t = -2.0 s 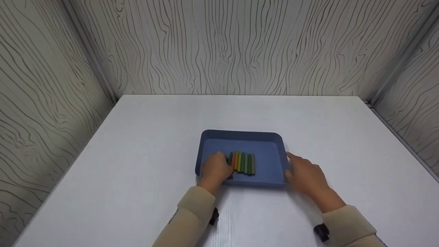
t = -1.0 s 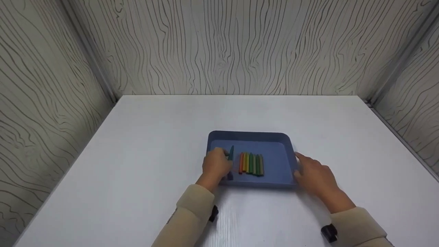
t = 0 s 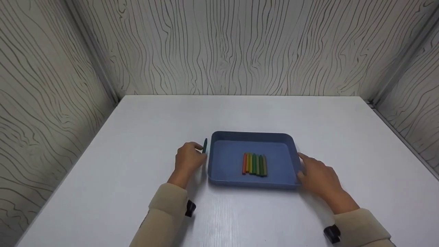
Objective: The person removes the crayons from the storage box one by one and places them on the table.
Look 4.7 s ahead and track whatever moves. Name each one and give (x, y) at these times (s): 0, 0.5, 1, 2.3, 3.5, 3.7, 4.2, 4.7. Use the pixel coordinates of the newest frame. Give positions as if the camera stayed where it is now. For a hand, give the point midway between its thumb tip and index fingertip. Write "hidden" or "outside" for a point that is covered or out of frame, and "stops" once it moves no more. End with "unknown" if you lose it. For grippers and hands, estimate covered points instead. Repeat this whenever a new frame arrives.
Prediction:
dark teal-green crayon: (204, 147) (204, 154) (205, 158) (203, 163) stops
left hand: (208, 157) (207, 164) (207, 168) (202, 152) unknown

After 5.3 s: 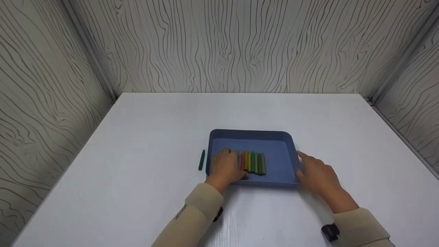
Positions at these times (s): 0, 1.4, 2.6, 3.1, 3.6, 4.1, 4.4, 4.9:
red crayon: (243, 161) (241, 160) (227, 141) (208, 141) (196, 147) (196, 155) stops
left hand: (248, 169) (245, 168) (230, 151) (211, 151) (201, 157) (199, 164) stops

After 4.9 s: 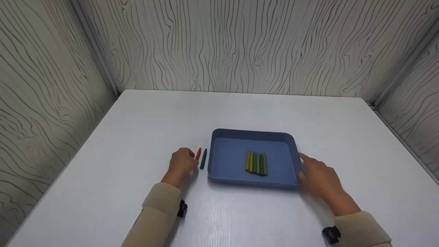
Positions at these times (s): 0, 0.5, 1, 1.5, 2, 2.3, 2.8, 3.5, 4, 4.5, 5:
left hand: (200, 165) (194, 153) (191, 144) (200, 141) (218, 140) (228, 142) (241, 148) (248, 162) (250, 168) (252, 171) (251, 171)

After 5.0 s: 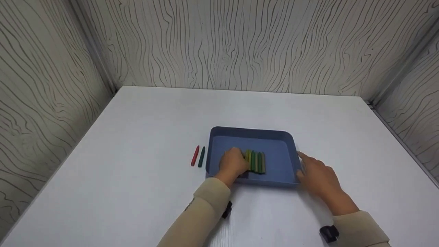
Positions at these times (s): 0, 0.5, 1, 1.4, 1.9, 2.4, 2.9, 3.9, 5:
mustard yellow crayon: (246, 158) (245, 154) (232, 140) (215, 136) (195, 141) (188, 150) (189, 155) stops
left hand: (249, 170) (247, 164) (235, 150) (218, 146) (199, 152) (192, 159) (192, 164) (188, 157) (200, 142)

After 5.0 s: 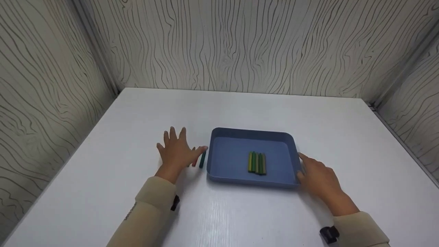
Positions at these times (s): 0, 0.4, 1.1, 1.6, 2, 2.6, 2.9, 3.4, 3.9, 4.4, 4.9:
yellow-green crayon: (250, 162) (250, 162) (250, 162) (250, 162) (250, 162) (250, 162) (250, 161) (249, 159) (248, 159) (250, 157) (249, 142)

